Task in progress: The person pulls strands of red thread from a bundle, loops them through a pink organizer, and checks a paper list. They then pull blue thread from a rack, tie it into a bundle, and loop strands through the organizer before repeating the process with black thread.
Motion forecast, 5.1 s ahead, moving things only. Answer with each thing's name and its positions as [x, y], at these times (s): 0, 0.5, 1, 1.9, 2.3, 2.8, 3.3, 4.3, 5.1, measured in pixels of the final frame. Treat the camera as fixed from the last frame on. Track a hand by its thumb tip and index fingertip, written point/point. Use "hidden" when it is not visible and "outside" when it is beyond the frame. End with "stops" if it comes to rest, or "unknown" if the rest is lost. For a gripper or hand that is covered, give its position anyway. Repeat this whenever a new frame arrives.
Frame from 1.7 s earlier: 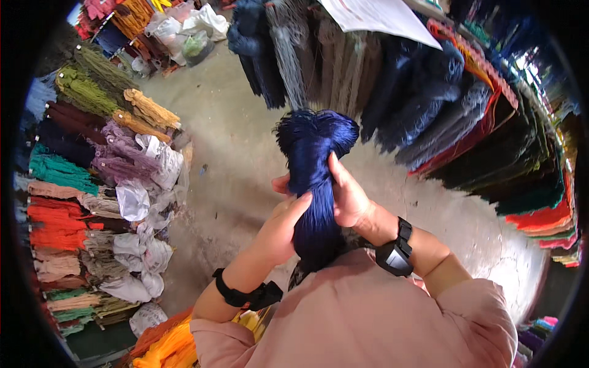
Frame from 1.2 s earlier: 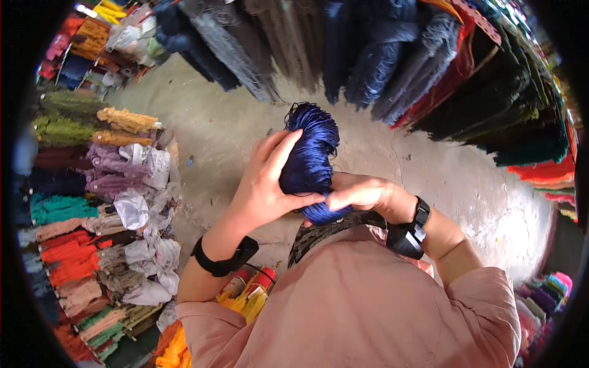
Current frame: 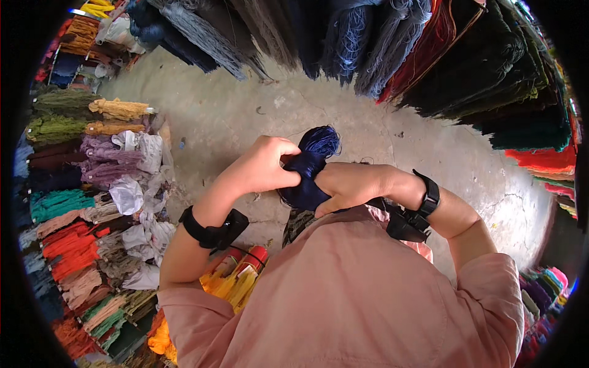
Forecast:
large navy blue thread skein: [308, 171] [303, 152] [297, 136] [266, 114] [267, 130] [223, 105] [252, 128] [228, 188] [247, 189]
left hand: [295, 174]/[297, 159] [278, 150]/[284, 144] [280, 142]/[283, 124] [224, 123]/[225, 106] [253, 121]/[262, 103] [205, 123]/[215, 98] [242, 138]/[241, 123] [188, 179]/[195, 170] [239, 210]/[249, 221]
right hand: [322, 216]/[339, 195] [332, 167]/[324, 157] [349, 140]/[336, 133] [318, 124]/[304, 76] [268, 126]/[249, 94] [280, 125]/[254, 117] [267, 162]/[273, 161] [270, 201]/[271, 193] [324, 150]/[326, 151]

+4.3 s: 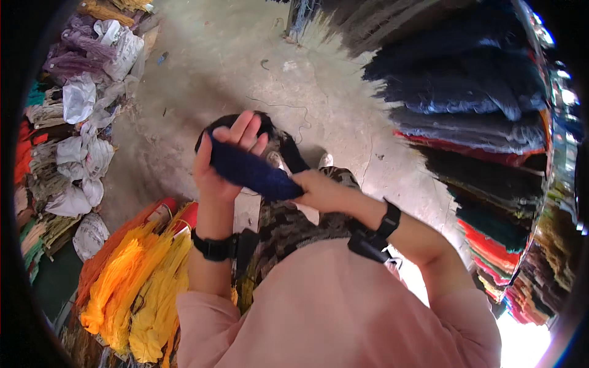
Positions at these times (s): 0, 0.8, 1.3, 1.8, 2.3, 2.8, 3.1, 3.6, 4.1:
large navy blue thread skein: [250, 171] [228, 150] [249, 148] [246, 145] [250, 139] [287, 153] [341, 253] [421, 283] [436, 289]
single loose dark thread: [287, 107] [287, 107] [273, 105] [265, 107] [261, 79] [254, 19] [285, 63] hidden hidden
left hand: [199, 137]/[221, 132] [216, 177]/[224, 194] [250, 171]/[252, 180] [252, 167]/[256, 178] [276, 143]/[281, 141] [301, 192]/[335, 215] [363, 296]/[359, 300] [427, 259]/[462, 247] [470, 267]/[478, 257]
right hand: [289, 203]/[290, 191] [316, 141]/[317, 143] [288, 108]/[289, 108] [277, 112]/[278, 113] [249, 129]/[246, 131] outside [300, 65]/[294, 66] [428, 213]/[428, 208] [406, 293]/[413, 276]

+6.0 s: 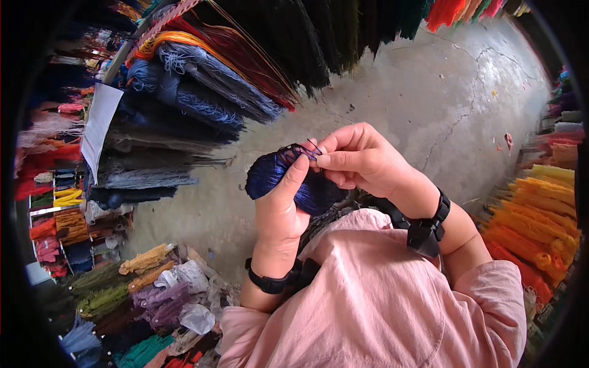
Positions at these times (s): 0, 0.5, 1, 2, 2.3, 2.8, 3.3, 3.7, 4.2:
large navy blue thread skein: [281, 177] [299, 187] [295, 188] [295, 185] [297, 184] [292, 183] [295, 183] [302, 184] [303, 185]
left hand: [302, 160]/[307, 144] [289, 163]/[313, 139] [289, 159]/[302, 146] [291, 156]/[297, 152] [282, 152]/[299, 149] [256, 154]/[311, 137] [260, 154]/[312, 140] [277, 158]/[317, 133] [279, 158]/[317, 137]
right hand: [322, 158]/[319, 166] [336, 143]/[332, 151] [321, 154]/[315, 166] [321, 155]/[320, 174] [317, 160]/[319, 164] [315, 165]/[309, 164] [317, 165]/[308, 159] [317, 157]/[316, 161] [326, 156]/[325, 158]

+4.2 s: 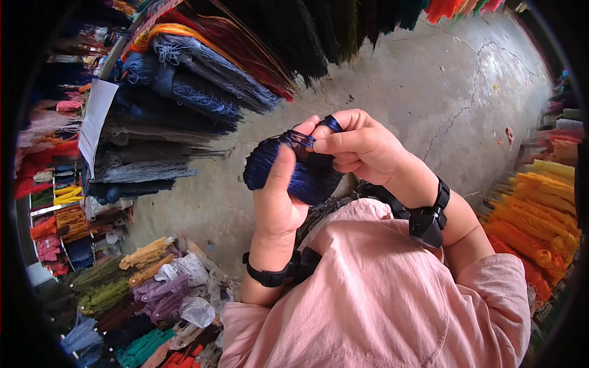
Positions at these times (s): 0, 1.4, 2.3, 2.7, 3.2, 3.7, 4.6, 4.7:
left hand: [272, 144]/[312, 123] [281, 142]/[298, 136] [288, 142]/[304, 135] [284, 141]/[300, 133] [257, 140]/[306, 119] [270, 142]/[306, 126] [270, 141]/[307, 119] [268, 140]/[306, 119]
right hand: [321, 142]/[320, 144] [324, 139]/[317, 142] [320, 146]/[312, 153] [315, 139]/[312, 148] [306, 154]/[300, 150] [318, 143]/[315, 143] [309, 145]/[306, 148] [310, 144]/[308, 147]

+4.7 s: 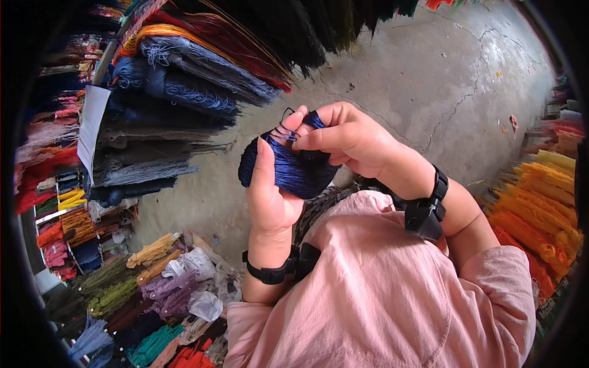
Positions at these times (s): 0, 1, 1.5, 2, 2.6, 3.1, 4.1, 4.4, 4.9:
large navy blue thread skein: [290, 167] [289, 174] [293, 173] [288, 171] [278, 172] [266, 169] [210, 238] [185, 218] [193, 188]
small bunch of navy blue strands: hidden hidden hidden [319, 110] [299, 129] [301, 127] [392, 9] [243, 126] [200, 176]
left hand: [257, 140]/[297, 115] [261, 149]/[295, 125] [278, 139]/[292, 127] [244, 140]/[293, 124] [233, 146]/[280, 121] [274, 149]/[279, 143] [187, 234]/[181, 229] [187, 208]/[181, 193] [218, 198]/[206, 156]
right hand: [301, 141]/[300, 144] [310, 147]/[304, 152] [311, 138]/[307, 151] [316, 123]/[308, 129] [288, 154]/[290, 154] [302, 139]/[300, 148] outside [243, 103]/[265, 108] [200, 184]/[209, 194]

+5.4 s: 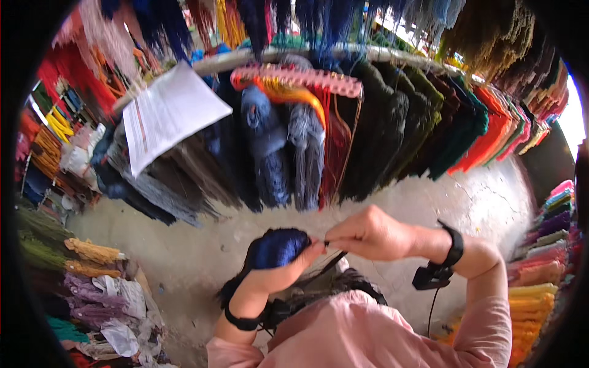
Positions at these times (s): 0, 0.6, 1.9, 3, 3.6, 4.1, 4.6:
large navy blue thread skein: [276, 250] [333, 202] [305, 150] [324, 143] [329, 149] [259, 294] [286, 235]
small bunch of navy blue strands: [329, 248] [365, 174] [341, 125] [344, 82] [333, 76] [364, 54] [337, 78]
left hand: [321, 247]/[315, 252] [362, 177]/[362, 183] [334, 123]/[332, 129] [347, 108]/[352, 107] [357, 149]/[364, 156] [219, 355]/[216, 353] [297, 192]/[301, 185]
right hand: [340, 246]/[332, 241] [371, 169]/[369, 183] [354, 129]/[346, 117] [352, 76]/[355, 73] [339, 73]/[339, 76] [344, 28]/[343, 31] [344, 73]/[339, 72]

